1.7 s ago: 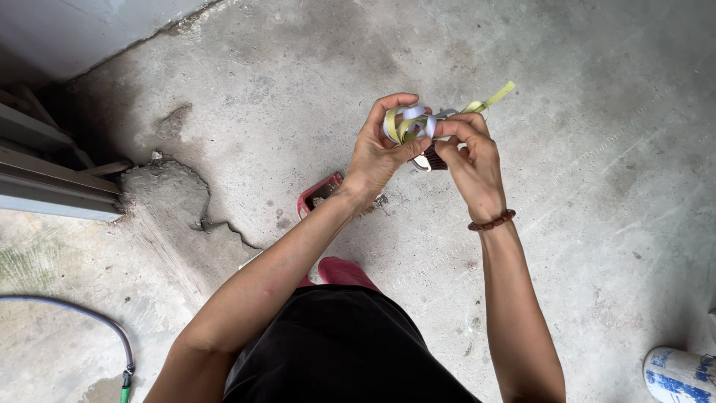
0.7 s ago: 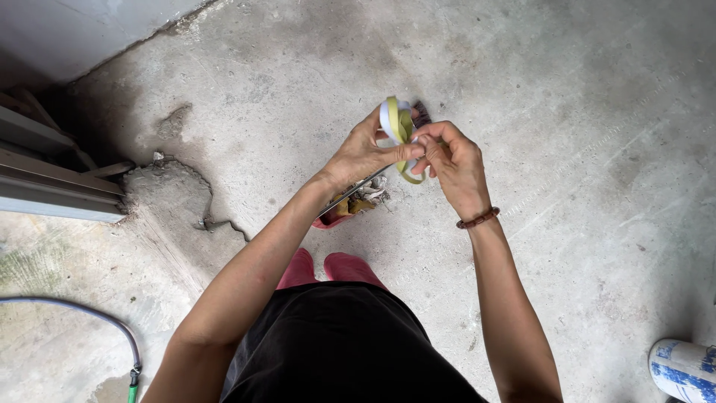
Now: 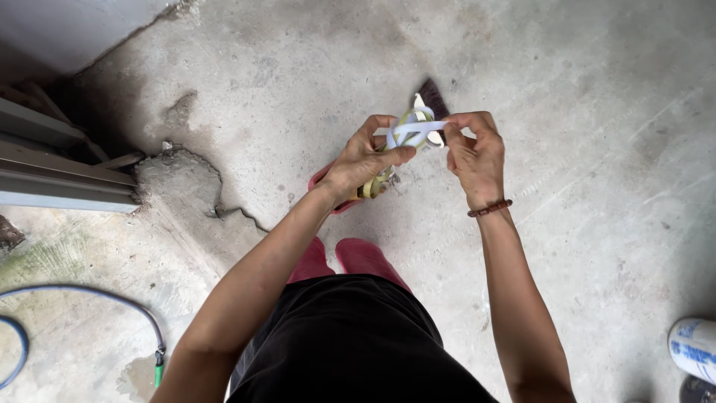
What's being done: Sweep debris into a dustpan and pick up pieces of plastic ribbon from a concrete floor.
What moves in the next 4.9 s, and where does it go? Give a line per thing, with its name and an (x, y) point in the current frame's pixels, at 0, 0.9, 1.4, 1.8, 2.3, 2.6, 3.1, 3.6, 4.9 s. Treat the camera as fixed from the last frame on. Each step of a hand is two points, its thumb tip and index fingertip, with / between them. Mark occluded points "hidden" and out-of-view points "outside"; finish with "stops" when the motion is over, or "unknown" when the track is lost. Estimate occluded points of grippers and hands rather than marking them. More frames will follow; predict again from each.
bundle of yellow and white plastic ribbon: (407, 134) (349, 251) (348, 247) (355, 253) (356, 244) (355, 236) (353, 228) (370, 227) (387, 255)
left hand: (414, 158)/(400, 124) (357, 256)/(346, 249) (350, 253)/(345, 239) (357, 249)/(357, 253) (351, 232)/(362, 234) (353, 224)/(364, 229) (347, 219)/(358, 217) (377, 235)/(373, 221) (374, 251)/(375, 241)
right hand: (446, 125)/(445, 125) (384, 295)/(383, 291) (380, 336)/(378, 336) (375, 283)/(376, 283) (365, 271)/(359, 278) (373, 271)/(371, 271) (386, 276)/(386, 274) (421, 236)/(423, 233) (390, 228)/(392, 237)

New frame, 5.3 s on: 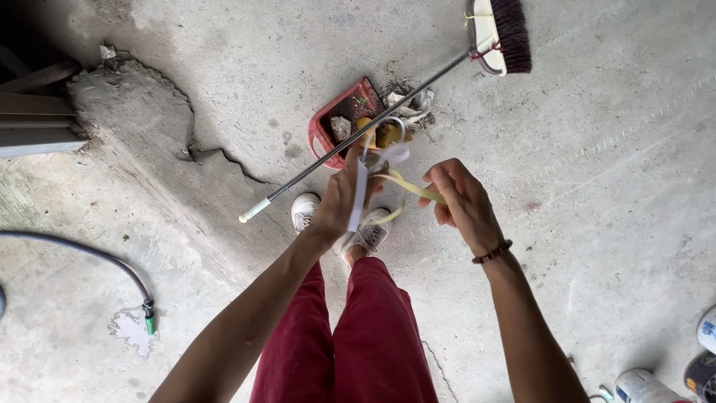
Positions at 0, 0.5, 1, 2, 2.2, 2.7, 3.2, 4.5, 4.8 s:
bundle of yellow and white plastic ribbon: (375, 174) (372, 166) (369, 160) (355, 152) (354, 154) (391, 208) (414, 193) (403, 172) (400, 163)
left hand: (378, 181)/(370, 163) (383, 178)/(394, 181) (385, 164)/(388, 139) (365, 165)/(371, 170) (365, 167)/(374, 167) (393, 208)/(387, 213) (387, 215)/(390, 214) (406, 196)/(399, 158) (403, 174)/(403, 171)
right hand: (440, 167)/(428, 179) (441, 168)/(434, 160) (434, 179)/(420, 193) (474, 211)/(477, 203) (480, 221)/(482, 214) (416, 189)/(408, 187) (429, 177)/(430, 180) (424, 208)/(407, 221) (444, 212)/(433, 195)

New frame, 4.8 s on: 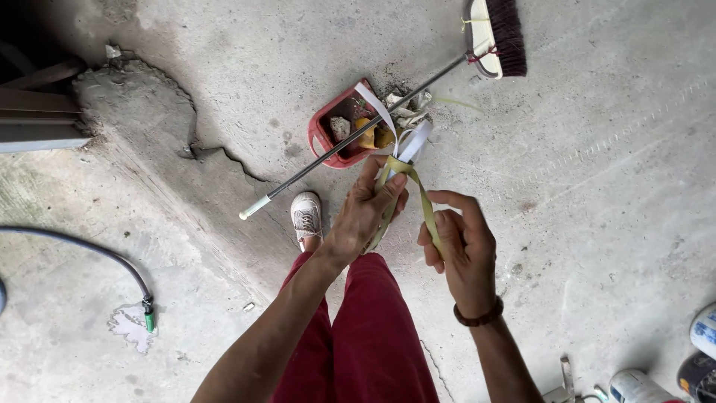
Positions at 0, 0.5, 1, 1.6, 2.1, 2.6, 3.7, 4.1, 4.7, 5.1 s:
bundle of yellow and white plastic ribbon: (398, 166) (408, 174) (402, 164) (402, 168) (381, 166) (386, 175) (358, 188) (344, 159) (364, 131) (364, 131)
broom with metal handle: (404, 100) (404, 100) (404, 100) (404, 100) (404, 100) (404, 100) (404, 100) (404, 100) (404, 100) (407, 121)
left hand: (402, 176)/(401, 173) (409, 182)/(412, 189) (401, 183)/(407, 169) (407, 190)/(409, 173) (372, 174)/(384, 177) (376, 185)/(379, 184) (345, 210)/(351, 197) (337, 166)/(328, 158) (307, 205)/(293, 201) (329, 239)/(325, 240)
right hand: (441, 215)/(431, 198) (420, 220)/(423, 209) (422, 199)/(416, 197) (416, 191)/(413, 198) (394, 202)/(404, 187) (398, 173)/(400, 161) (419, 165)/(436, 160) (393, 236)/(394, 240) (371, 215)/(373, 216) (366, 195)/(375, 201)

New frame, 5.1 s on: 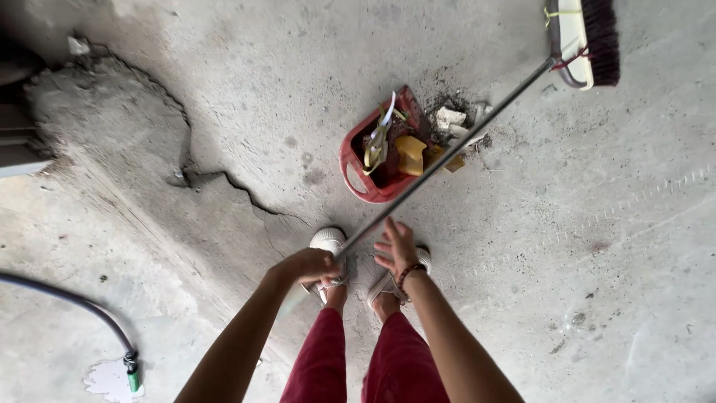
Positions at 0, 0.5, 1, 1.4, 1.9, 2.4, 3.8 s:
bundle of yellow and white plastic ribbon: (379, 137) (379, 137) (379, 137) (379, 137) (341, 186) (359, 159) (350, 179)
broom with metal handle: (464, 140) (548, 177) (562, 207) (547, 220) (511, 243) (530, 268) (487, 240)
red plastic dustpan: (385, 146) (385, 146) (385, 146) (421, 161) (358, 212) (370, 187) (351, 190)
yellow-brown cardboard scrap: (423, 157) (423, 157) (423, 157) (423, 157) (399, 227) (407, 208) (375, 211)
left hand: (340, 271)/(333, 270) (401, 210)/(402, 197) (379, 205)/(345, 187) (371, 192)/(356, 186) (322, 223)/(310, 220) (328, 198)/(323, 183) (316, 211)/(317, 202)
right hand: (387, 219)/(394, 223) (522, 203)/(541, 189) (559, 290)/(570, 263) (530, 197)/(548, 169) (548, 314)/(549, 286) (538, 323)/(545, 298) (511, 332)/(527, 305)

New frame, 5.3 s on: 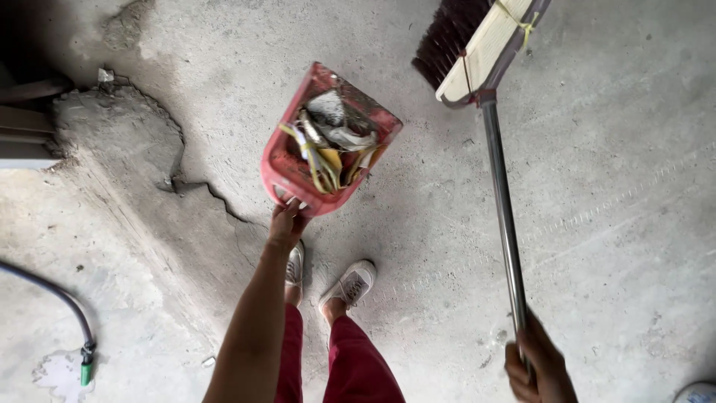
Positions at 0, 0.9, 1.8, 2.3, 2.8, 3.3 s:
bundle of yellow and white plastic ribbon: (314, 154) (233, 232) (234, 265) (260, 275) (237, 307) (303, 278)
broom with metal handle: (501, 190) (454, 221) (453, 217) (425, 253) (407, 229) (453, 250)
red plastic dustpan: (328, 141) (248, 216) (252, 252) (275, 262) (252, 291) (312, 272)
crumpled white paper scrap: (343, 129) (260, 203) (267, 243) (292, 253) (269, 280) (329, 266)
yellow-brown cardboard scrap: (342, 163) (271, 234) (263, 276) (289, 284) (266, 311) (326, 291)
left hand: (297, 198)/(298, 190) (229, 282)/(226, 272) (227, 313)/(227, 304) (249, 325)/(249, 319) (232, 357)/(231, 348) (288, 311)/(286, 307)
right hand: (523, 314)/(510, 293) (477, 267)/(479, 237) (460, 244)/(463, 223) (451, 307)/(456, 278) (447, 249)/(439, 227) (481, 309)/(491, 286)

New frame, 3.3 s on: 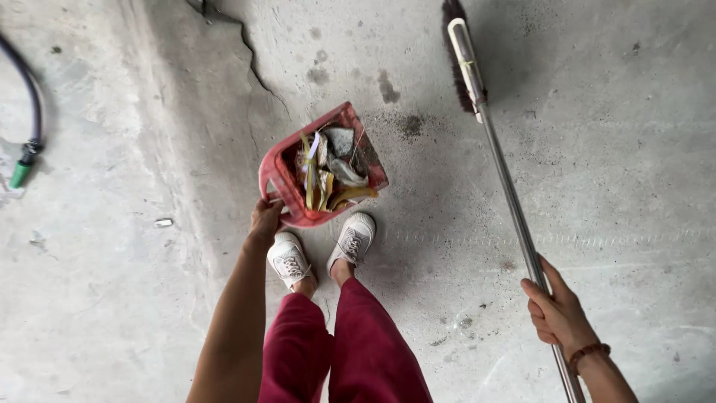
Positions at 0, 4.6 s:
bundle of yellow and white plastic ribbon: (313, 168) (27, 25)
broom with metal handle: (515, 207) outside
red plastic dustpan: (324, 166) outside
crumpled white paper scrap: (346, 167) outside
yellow-brown cardboard scrap: (339, 193) outside
left hand: (283, 196)/(282, 191) (126, 130)/(102, 127)
right hand: (523, 279)/(535, 260) (658, 183)/(642, 127)

